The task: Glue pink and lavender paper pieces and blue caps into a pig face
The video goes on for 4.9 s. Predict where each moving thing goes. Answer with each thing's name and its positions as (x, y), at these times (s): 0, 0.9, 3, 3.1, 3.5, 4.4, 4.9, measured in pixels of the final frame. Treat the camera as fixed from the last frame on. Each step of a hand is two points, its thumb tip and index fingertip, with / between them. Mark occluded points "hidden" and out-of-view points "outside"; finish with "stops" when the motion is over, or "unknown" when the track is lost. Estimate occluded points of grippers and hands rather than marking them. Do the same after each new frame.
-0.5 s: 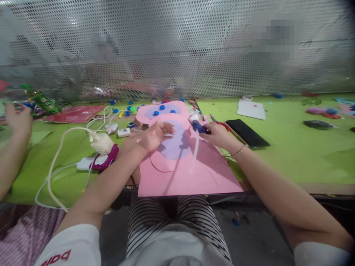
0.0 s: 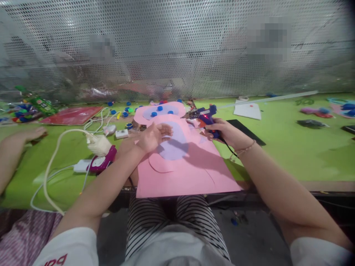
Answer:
blue hot glue gun: (206, 116) (218, 110) (211, 124) stops
small lavender paper piece: (166, 134) (166, 135) (167, 140) (168, 141) (168, 132) (171, 153) (169, 155)
right hand: (206, 126)/(205, 124) (215, 122)/(215, 113) (166, 143)/(162, 146) (167, 143)/(162, 145) (171, 137)/(166, 140) (177, 156)/(176, 160) (174, 159)/(177, 163)

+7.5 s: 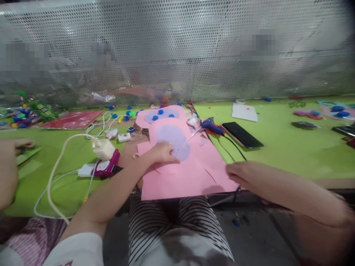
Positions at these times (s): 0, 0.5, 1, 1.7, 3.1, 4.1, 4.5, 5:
blue hot glue gun: (211, 126) (211, 126) (211, 126) (210, 123) (195, 125) (188, 130) stops
left hand: (180, 163)/(169, 156) (178, 163)/(170, 155) (177, 160)/(169, 155) (173, 167)/(170, 156) (181, 162)/(175, 159) (173, 159)/(174, 159) (178, 161)/(175, 163) (176, 162)/(176, 163)

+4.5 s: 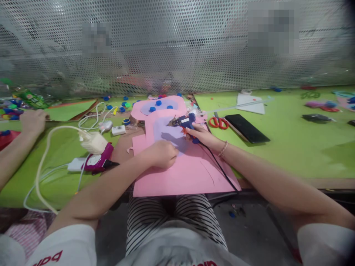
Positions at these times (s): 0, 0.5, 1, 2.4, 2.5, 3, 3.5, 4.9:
blue hot glue gun: (186, 123) (184, 123) (184, 123) (191, 117) (196, 114) (207, 107) (207, 106) (213, 106)
small lavender paper piece: (180, 149) (180, 149) (180, 149) (180, 149) (180, 149) (180, 149) (180, 149) (181, 142)
left hand: (175, 156)/(171, 158) (173, 157)/(172, 158) (170, 156)/(169, 159) (147, 130)/(150, 126) (157, 135)/(164, 131) (178, 156)/(184, 143) (183, 155)/(179, 138) (174, 149)/(182, 144)
right hand: (185, 128)/(185, 134) (186, 129)/(186, 136) (185, 129)/(187, 136) (190, 125)/(191, 130) (194, 122)/(195, 127) (203, 115)/(202, 121) (203, 115)/(203, 122) (205, 120)/(208, 120)

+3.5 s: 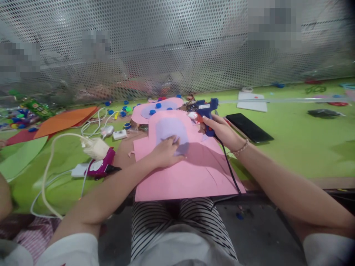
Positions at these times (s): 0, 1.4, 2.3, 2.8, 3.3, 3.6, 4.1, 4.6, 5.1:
blue hot glue gun: (205, 109) (211, 108) (187, 142) (189, 142) (192, 142) (196, 140) (202, 137) (207, 122) (206, 120)
small lavender paper piece: (182, 149) (180, 146) (168, 151) (168, 151) (169, 151) (169, 150) (170, 150) (176, 152) hidden
left hand: (185, 158)/(180, 140) (175, 152)/(183, 146) (170, 149)/(172, 152) (171, 149)/(172, 151) (170, 149)/(171, 152) (169, 149)/(171, 151) (170, 149)/(169, 152) (172, 153)/(173, 155) (182, 159)/(187, 146)
right hand: (202, 117)/(203, 124) (204, 122)/(208, 122) (188, 152)/(192, 151) (191, 151)/(190, 149) (196, 151)/(195, 149) (203, 149)/(203, 146) (208, 144)/(210, 144) (204, 132)/(203, 129) (203, 127)/(204, 125)

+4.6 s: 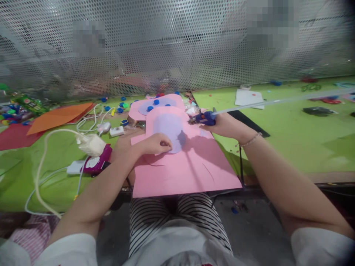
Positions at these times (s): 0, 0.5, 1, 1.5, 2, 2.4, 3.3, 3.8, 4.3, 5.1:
blue hot glue gun: (205, 118) (204, 117) (204, 116) (204, 116) (205, 115) (205, 116) (199, 117) (198, 117) (195, 119) (190, 123)
left hand: (170, 149)/(171, 152) (179, 155)/(185, 143) (179, 149)/(182, 135) (175, 152)/(179, 139) (170, 149)/(172, 139) (167, 155)/(173, 139) (160, 155)/(159, 159) (164, 157)/(163, 159) (161, 156)/(160, 158) (159, 157)/(157, 157)
right hand: (202, 128)/(201, 125) (201, 123)/(202, 121) (201, 123)/(201, 119) (202, 124)/(202, 122) (203, 123)/(207, 124) (202, 124)/(207, 126) (190, 125)/(194, 127) (189, 125)/(195, 127) (188, 126)/(194, 130) (184, 131)/(185, 132)

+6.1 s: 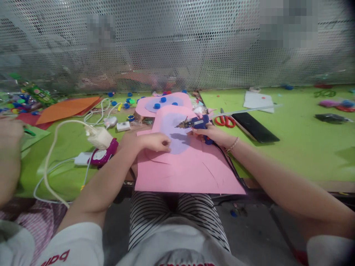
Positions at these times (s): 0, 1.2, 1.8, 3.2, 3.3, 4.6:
blue hot glue gun: (199, 123) (198, 124) (196, 124) (210, 115) stops
left hand: (170, 150)/(163, 149) (169, 155)/(168, 157) (166, 152)/(164, 154) (176, 157)/(179, 137) (177, 158)/(180, 137) (173, 143)/(171, 129)
right hand: (191, 130)/(193, 131) (191, 131)/(194, 132) (190, 132)/(191, 134) (200, 122)/(201, 125) stops

